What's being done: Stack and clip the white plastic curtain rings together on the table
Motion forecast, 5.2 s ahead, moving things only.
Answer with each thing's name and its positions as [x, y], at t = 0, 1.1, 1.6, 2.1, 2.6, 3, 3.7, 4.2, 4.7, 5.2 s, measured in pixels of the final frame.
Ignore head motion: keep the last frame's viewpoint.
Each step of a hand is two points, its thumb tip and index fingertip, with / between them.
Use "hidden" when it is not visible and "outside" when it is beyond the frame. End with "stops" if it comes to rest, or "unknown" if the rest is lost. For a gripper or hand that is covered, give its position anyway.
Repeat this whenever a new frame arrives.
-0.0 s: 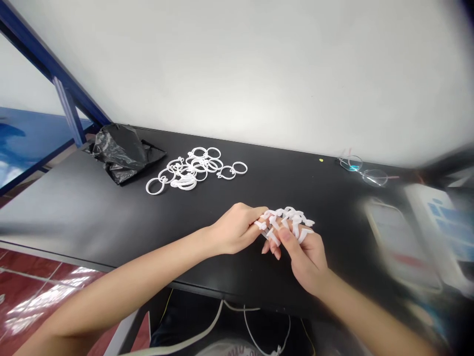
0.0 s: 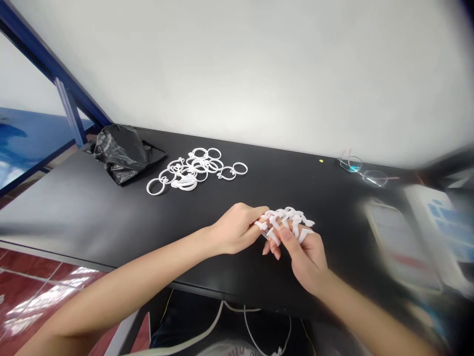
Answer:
pile of white curtain rings: [193, 170] [193, 170] [200, 171] [221, 183] [241, 200] [248, 200] [252, 203] [258, 198] stops
stacked bunch of white curtain rings: [285, 224] [214, 173] hidden hidden hidden hidden hidden hidden hidden hidden
white curtain ring: hidden hidden hidden hidden hidden hidden [214, 233] [214, 233] [231, 205] [245, 199]
left hand: [274, 219]/[267, 236] [272, 234]/[269, 230] [204, 197]/[193, 151] [226, 204]/[228, 171] [227, 158]/[224, 151] [229, 170]/[236, 167] [244, 188]/[247, 175] [219, 234]/[218, 224] [240, 211]/[236, 213] [248, 196]/[241, 203]
right hand: [279, 226]/[277, 256] [216, 184]/[219, 172] [206, 191]/[206, 150] [222, 195]/[222, 169] [257, 213]/[256, 184] [275, 195]/[270, 188] [287, 190]/[281, 182] [290, 191]/[281, 183] [287, 191]/[278, 187] [287, 192]/[278, 190]

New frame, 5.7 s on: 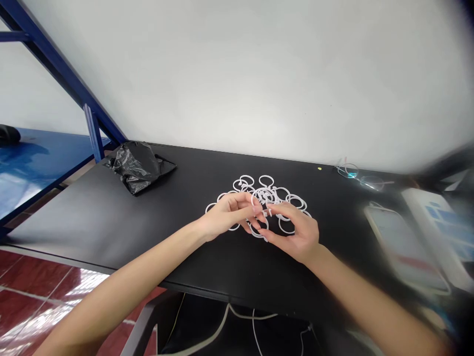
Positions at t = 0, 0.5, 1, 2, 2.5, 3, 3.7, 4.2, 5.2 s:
white curtain ring: [258, 203] [258, 206] [248, 222] [248, 222] [248, 209] hidden hidden hidden hidden
left hand: [262, 206]/[258, 212] [265, 218]/[257, 219] [270, 233]/[258, 213] [265, 236]/[256, 214] [252, 206]/[252, 207] [253, 214]/[246, 213] [253, 214]/[248, 210] [254, 214]/[248, 214] [240, 187]/[239, 185]
right hand: [263, 225]/[267, 207] [273, 219]/[271, 211] [264, 230]/[259, 222] [264, 228]/[259, 223] [266, 218]/[260, 215] [270, 212]/[262, 212] [260, 215]/[255, 216] [261, 214]/[257, 216] [261, 217]/[258, 212]

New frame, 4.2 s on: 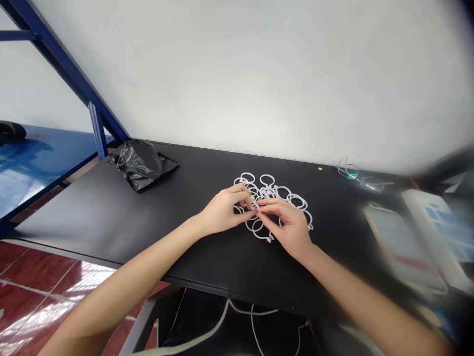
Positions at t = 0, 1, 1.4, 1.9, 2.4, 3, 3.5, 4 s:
white curtain ring: hidden [242, 196] [248, 207] [254, 212] [261, 215] [263, 217] [249, 208] [215, 169]
left hand: [255, 212]/[249, 212] [241, 185]/[241, 183] [247, 193]/[245, 192] [255, 199]/[257, 200] [267, 215]/[260, 214] [269, 209]/[259, 224] [254, 192]/[246, 205] [218, 166]/[210, 178]
right hand: [262, 212]/[258, 214] [261, 215]/[259, 210] [266, 211]/[265, 208] [261, 213]/[260, 208] [265, 212]/[265, 220] [267, 212]/[267, 222] [279, 217]/[273, 213] [304, 202]/[302, 217]

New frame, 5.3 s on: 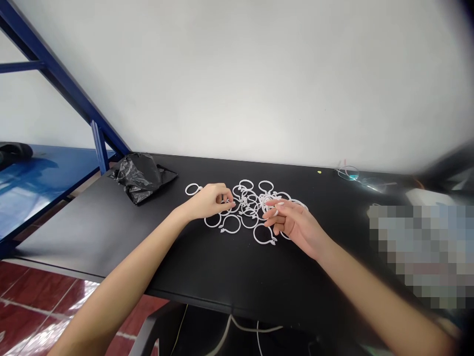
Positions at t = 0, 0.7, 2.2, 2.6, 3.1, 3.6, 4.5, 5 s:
white curtain ring: [226, 204] [243, 212] [201, 181] [196, 189] [194, 192] stops
white curtain ring: hidden hidden [218, 213] [218, 213] [221, 211] [224, 199] [253, 224] [257, 220]
left hand: [236, 205]/[231, 206] [251, 203]/[247, 206] [212, 184]/[212, 177] [203, 192]/[206, 185] [233, 205]/[227, 205] [233, 195]/[229, 200] [267, 234]/[262, 231] [264, 236]/[265, 205]
right hand: [276, 203]/[268, 206] [265, 220]/[268, 217] [277, 211]/[270, 205] [276, 210]/[272, 210] [275, 215]/[270, 214] [275, 215]/[269, 214] [258, 232]/[253, 222] [268, 230]/[266, 222]

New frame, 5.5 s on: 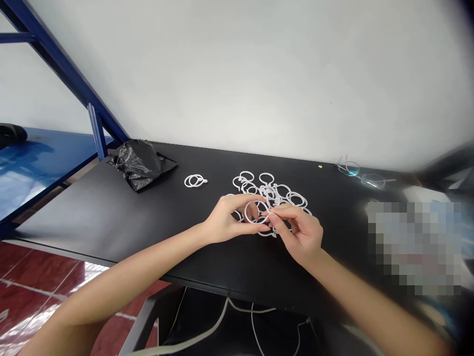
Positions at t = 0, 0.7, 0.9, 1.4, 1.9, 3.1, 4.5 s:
white curtain ring: [256, 212] [254, 212] [249, 207] [209, 176] [208, 181] stops
white curtain ring: hidden hidden hidden hidden hidden [242, 204] [207, 183]
left hand: [268, 232]/[267, 205] [264, 227]/[265, 209] [257, 218]/[259, 203] [218, 180]/[211, 173] [211, 184]/[212, 173] [248, 205]/[257, 206] [219, 181]/[211, 186]
right hand: [272, 217]/[269, 217] [266, 217]/[268, 212] [264, 218]/[269, 209] [266, 219]/[270, 207] [267, 219]/[269, 209] [261, 217]/[255, 207] [267, 220]/[259, 213]

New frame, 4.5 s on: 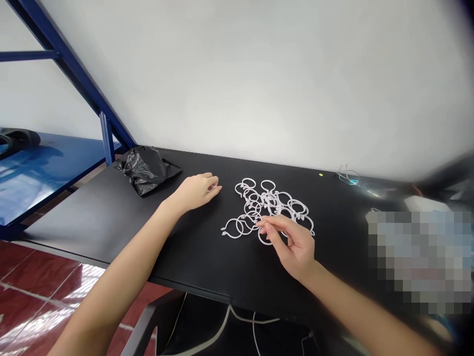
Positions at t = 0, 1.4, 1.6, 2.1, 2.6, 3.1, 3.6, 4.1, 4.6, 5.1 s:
white curtain ring: [211, 189] [206, 202] stops
white curtain ring: hidden [244, 215] [253, 211] [248, 225] [244, 232] [240, 202] [214, 189] [218, 188] stops
white curtain ring: [233, 228] [233, 228] [233, 228] [233, 228] [233, 228] [233, 228] [242, 235] [255, 223] stops
left hand: [221, 188]/[214, 191] [250, 217]/[249, 217] [255, 211]/[251, 211] [261, 231]/[259, 217] [248, 228]/[252, 230] [249, 208]/[248, 195] [219, 188]/[217, 184] [260, 244]/[264, 205] [264, 237]/[271, 208] [266, 237]/[271, 221]
right hand: [269, 227]/[261, 220] [263, 228]/[259, 221] [261, 227]/[263, 214] [262, 231]/[257, 232] [260, 241]/[250, 238] [266, 225]/[258, 220] [245, 249]/[240, 247] [261, 232]/[251, 223] [270, 225]/[267, 217] [271, 225]/[263, 221]

